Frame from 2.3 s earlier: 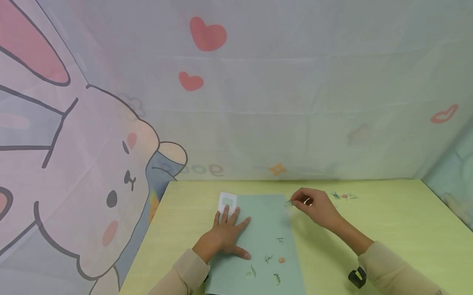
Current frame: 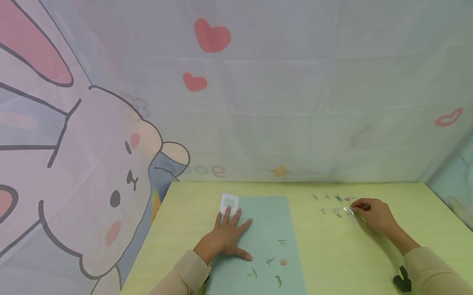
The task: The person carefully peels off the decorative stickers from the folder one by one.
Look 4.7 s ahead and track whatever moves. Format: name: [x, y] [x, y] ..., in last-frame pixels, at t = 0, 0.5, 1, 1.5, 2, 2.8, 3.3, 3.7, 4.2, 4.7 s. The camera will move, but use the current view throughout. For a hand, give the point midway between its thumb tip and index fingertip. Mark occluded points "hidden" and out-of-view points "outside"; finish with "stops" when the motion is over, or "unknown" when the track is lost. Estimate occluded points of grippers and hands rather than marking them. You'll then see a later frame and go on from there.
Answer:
right hand: [343, 205] [343, 204] [331, 203] [315, 207] [296, 219] [283, 231] [280, 236] stops

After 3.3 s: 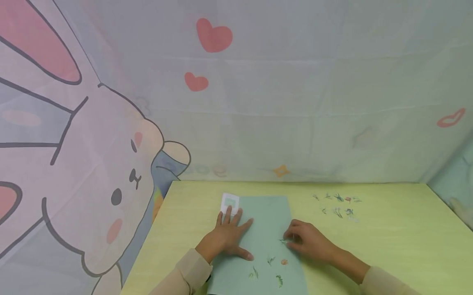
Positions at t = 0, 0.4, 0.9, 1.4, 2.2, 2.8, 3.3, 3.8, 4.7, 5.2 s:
small green sprig sticker: [283, 242] [283, 242] [284, 242] [283, 240] [283, 235] [290, 229] [297, 224] [312, 214] [338, 201] [358, 205]
right hand: [281, 236] [280, 237] [280, 236] [280, 234] [281, 229] [285, 221] [293, 217] [307, 209] [331, 196] [349, 198]

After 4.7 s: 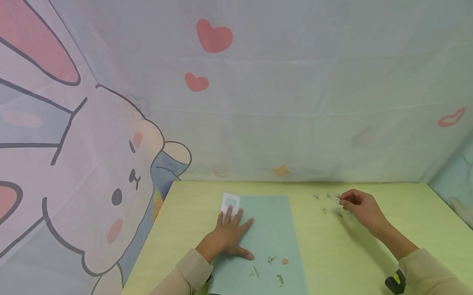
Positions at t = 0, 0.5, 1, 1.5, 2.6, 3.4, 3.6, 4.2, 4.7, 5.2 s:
small green sprig sticker: [338, 202] [359, 206] [363, 211] [364, 213] hidden [362, 215] stops
right hand: [332, 197] [350, 199] [357, 206] [356, 208] [341, 204] [304, 210] [301, 212] [288, 223] [274, 235] [267, 245]

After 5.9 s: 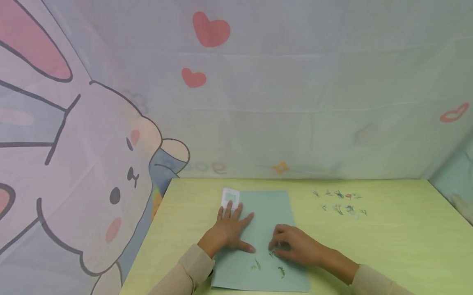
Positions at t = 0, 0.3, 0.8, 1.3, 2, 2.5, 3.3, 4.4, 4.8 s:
teal leafy flower sticker: [272, 253] [272, 253] [272, 254] [273, 253] [273, 255] [274, 253] [278, 244] [297, 228] [312, 222]
right hand: [267, 246] [267, 246] [269, 246] [268, 244] [268, 246] [268, 243] [274, 234] [293, 221] [305, 213]

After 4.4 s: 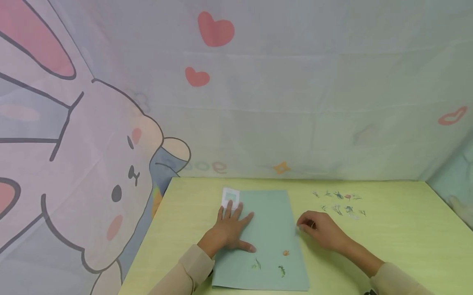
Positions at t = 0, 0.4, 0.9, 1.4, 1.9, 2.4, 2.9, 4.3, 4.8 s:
teal leafy flower sticker: [298, 229] [312, 222] [324, 217] [328, 216] [329, 219] stops
right hand: [293, 221] [305, 214] [317, 211] [322, 210] [322, 212] [323, 211] [310, 212] [280, 249] [281, 249]

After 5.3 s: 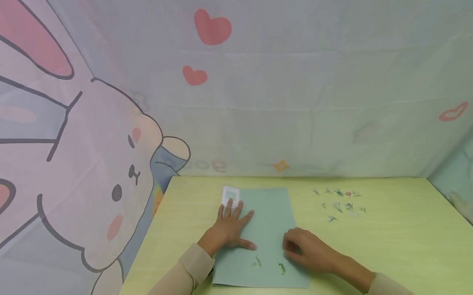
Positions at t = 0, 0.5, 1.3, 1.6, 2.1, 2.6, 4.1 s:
orange flower sticker: [286, 250] [287, 249] [311, 227] [327, 217] [343, 214] [344, 218] [345, 218]
right hand: [280, 246] [282, 243] [306, 221] [321, 212] [335, 210] [337, 213] [288, 233]

